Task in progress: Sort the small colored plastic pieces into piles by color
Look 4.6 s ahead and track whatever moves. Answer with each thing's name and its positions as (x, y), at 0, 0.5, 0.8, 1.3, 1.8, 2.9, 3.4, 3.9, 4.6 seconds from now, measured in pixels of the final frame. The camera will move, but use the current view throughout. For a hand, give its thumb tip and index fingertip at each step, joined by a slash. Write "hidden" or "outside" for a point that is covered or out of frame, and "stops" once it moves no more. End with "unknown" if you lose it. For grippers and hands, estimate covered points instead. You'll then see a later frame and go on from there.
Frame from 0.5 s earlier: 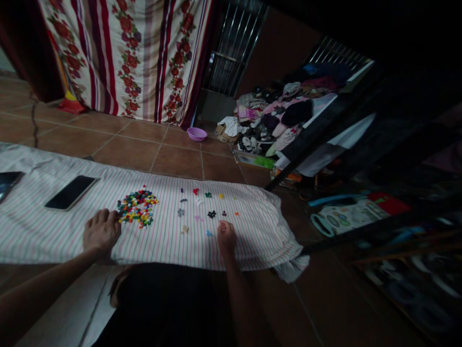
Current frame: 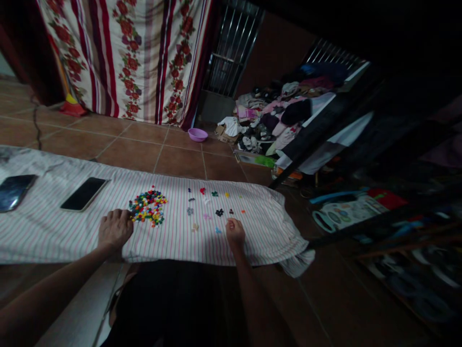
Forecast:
small pink plastic piece: hidden hidden hidden hidden hidden hidden (160, 202) (200, 206) (207, 217)
right hand: (230, 224)/(228, 221) (231, 224)/(229, 222) (230, 224)/(229, 222) (230, 224)/(229, 221) (229, 220)/(228, 219) (163, 205)/(159, 204) (164, 204)/(159, 202) (201, 209)/(197, 207) (207, 220)/(205, 216)

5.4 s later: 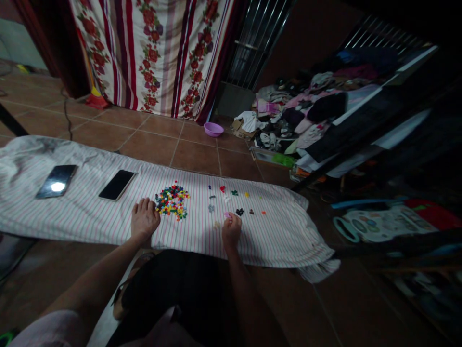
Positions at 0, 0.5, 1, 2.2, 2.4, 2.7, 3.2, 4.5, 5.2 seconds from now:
right hand: (230, 220)/(227, 214) (228, 218)/(229, 213) (224, 215)/(223, 212) (196, 218)/(189, 212) (189, 218)/(181, 211) (190, 220)/(183, 211) (185, 215)/(182, 211) (182, 213)/(181, 212) (181, 210)/(179, 211)

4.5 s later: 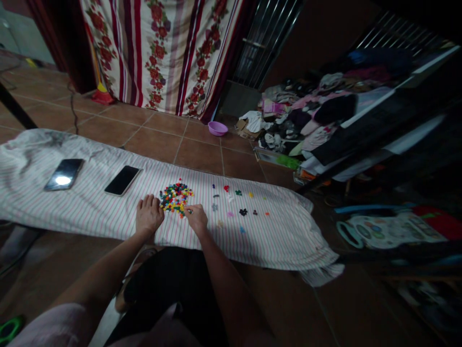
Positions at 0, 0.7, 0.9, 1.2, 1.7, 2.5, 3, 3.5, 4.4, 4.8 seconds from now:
small light green plastic piece: hidden (185, 206) (190, 202) (199, 200) (226, 197) (260, 197) (259, 196) (258, 195) (265, 198) (265, 198)
right hand: (186, 210)/(185, 210) (185, 207)/(183, 208) (190, 204)/(188, 202) (199, 202)/(196, 200) (226, 200)/(224, 196) (259, 199)/(255, 198) unknown

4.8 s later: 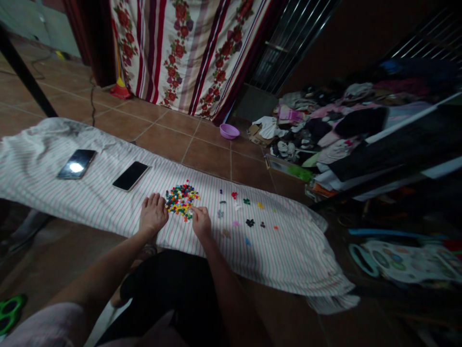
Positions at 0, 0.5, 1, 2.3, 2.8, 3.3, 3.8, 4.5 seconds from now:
small tan plastic piece: hidden hidden hidden hidden (197, 209) (197, 211) (207, 213) (226, 231)
right hand: (196, 213)/(190, 207) (195, 214)/(189, 209) (192, 213)/(189, 212) (197, 213)/(194, 210) (198, 214)/(194, 210) (198, 213)/(194, 210) (210, 219)/(206, 213) (229, 231)/(225, 228)

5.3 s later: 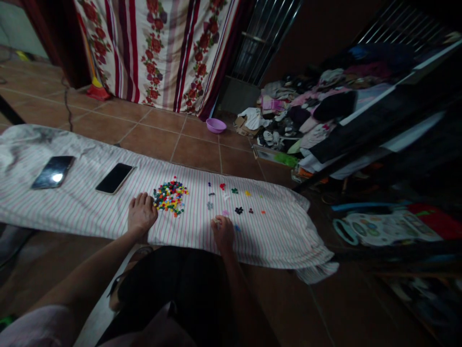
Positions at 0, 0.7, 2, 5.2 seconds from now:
right hand: (214, 220)/(215, 219) (213, 221)/(214, 217) (206, 216)/(203, 214) (254, 196)/(251, 194)

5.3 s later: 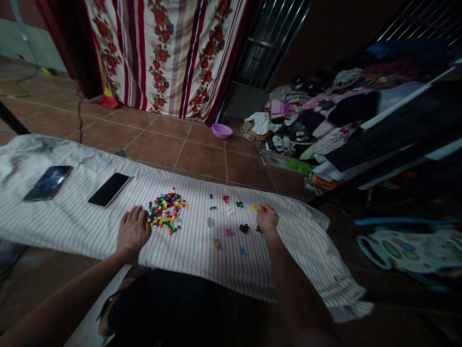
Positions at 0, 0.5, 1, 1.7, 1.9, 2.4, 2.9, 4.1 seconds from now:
right hand: (261, 210)/(258, 207) (260, 207)/(256, 205) (249, 200)/(247, 197) (175, 218)/(170, 217) (173, 220)/(167, 217) stops

